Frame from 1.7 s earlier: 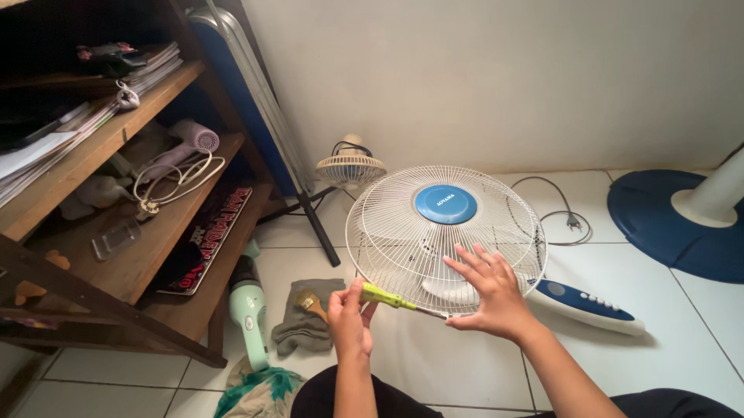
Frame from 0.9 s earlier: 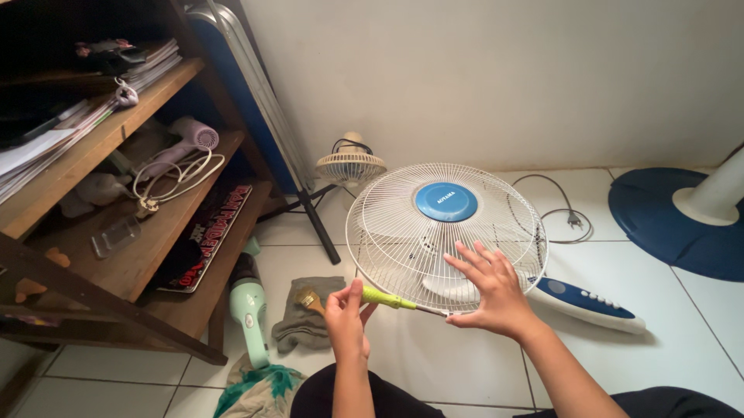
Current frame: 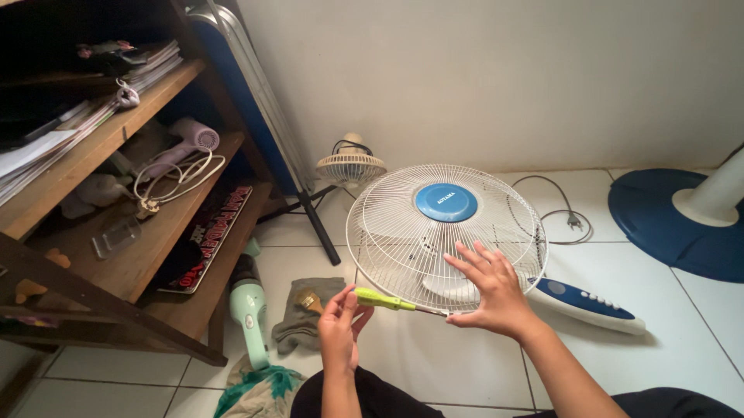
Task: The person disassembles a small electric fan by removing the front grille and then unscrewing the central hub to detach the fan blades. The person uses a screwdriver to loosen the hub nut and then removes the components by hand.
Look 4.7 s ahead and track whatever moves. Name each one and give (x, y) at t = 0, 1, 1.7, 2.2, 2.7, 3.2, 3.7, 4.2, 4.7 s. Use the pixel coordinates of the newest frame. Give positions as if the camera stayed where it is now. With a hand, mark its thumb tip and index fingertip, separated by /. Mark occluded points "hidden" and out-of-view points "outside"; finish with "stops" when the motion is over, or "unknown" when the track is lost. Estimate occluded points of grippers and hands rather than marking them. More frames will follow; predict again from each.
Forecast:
left hand: (351, 295)/(355, 287) (346, 284)/(358, 279) (358, 276)/(355, 289) (350, 289)/(356, 281) (357, 280)/(355, 284) (352, 285)/(355, 292) (349, 286)/(356, 289) (350, 284)/(354, 287) (355, 276)/(357, 282)

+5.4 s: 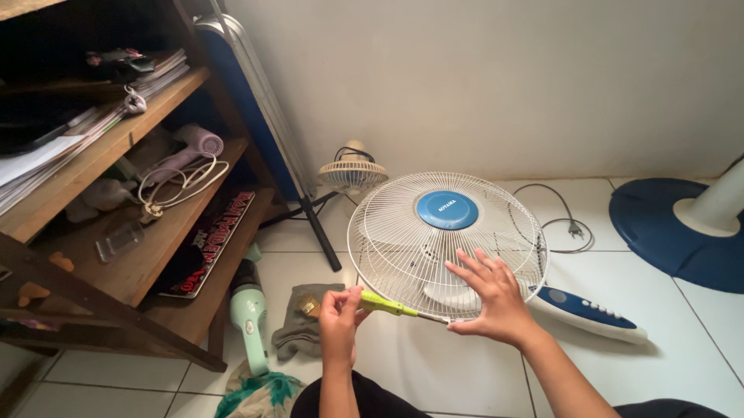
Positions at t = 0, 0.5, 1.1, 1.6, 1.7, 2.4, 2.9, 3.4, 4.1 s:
left hand: (354, 289)/(354, 295) (348, 297)/(357, 283) (354, 287)/(357, 296) (347, 296)/(357, 290) (348, 304)/(355, 291) (360, 286)/(354, 287) (355, 294)/(358, 281) (363, 281)/(359, 288) (354, 288)/(358, 295)

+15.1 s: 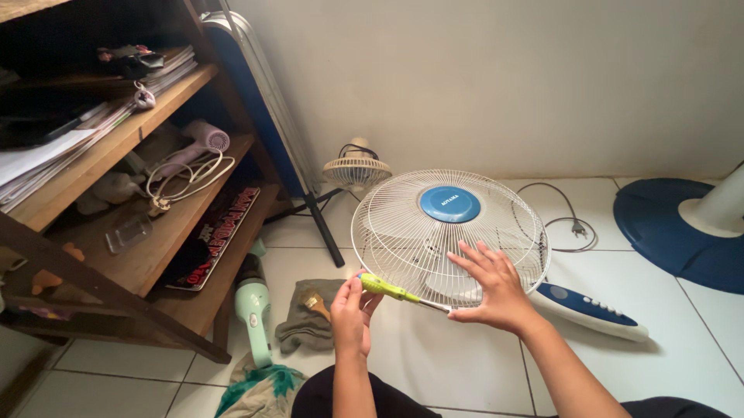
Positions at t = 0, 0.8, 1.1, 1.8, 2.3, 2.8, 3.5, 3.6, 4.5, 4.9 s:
left hand: (354, 280)/(365, 272) (362, 272)/(364, 270) (353, 275)/(362, 269) (361, 271)/(359, 279) (356, 280)/(367, 275) (363, 274)/(364, 270) (366, 270)/(364, 271) (365, 270)/(366, 270) (357, 280)/(361, 273) (365, 267)/(358, 277)
right hand: (452, 319)/(447, 253) (452, 318)/(448, 253) (452, 319)/(449, 254) (452, 320)/(448, 254) (453, 318)/(448, 254) (457, 321)/(446, 254) (461, 309)/(459, 302) stops

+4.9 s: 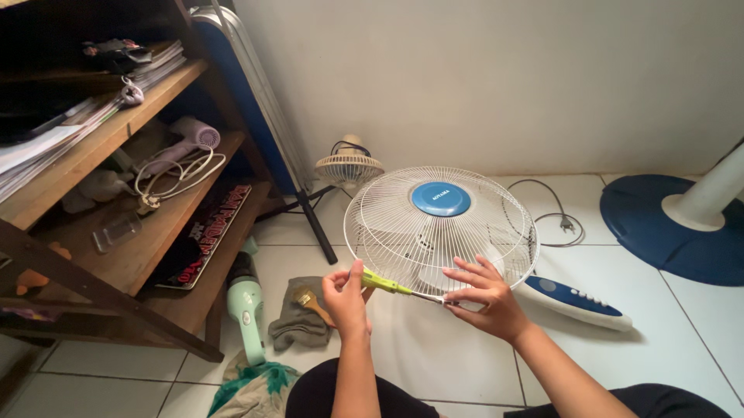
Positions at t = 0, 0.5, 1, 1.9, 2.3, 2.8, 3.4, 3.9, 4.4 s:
left hand: (356, 262)/(350, 272) (347, 284)/(351, 275) (349, 282)/(350, 277) (347, 276)/(348, 284) (354, 274)/(348, 271) (349, 275)/(351, 270) (362, 275)/(352, 270) (363, 278)/(351, 277) (365, 281)/(353, 283)

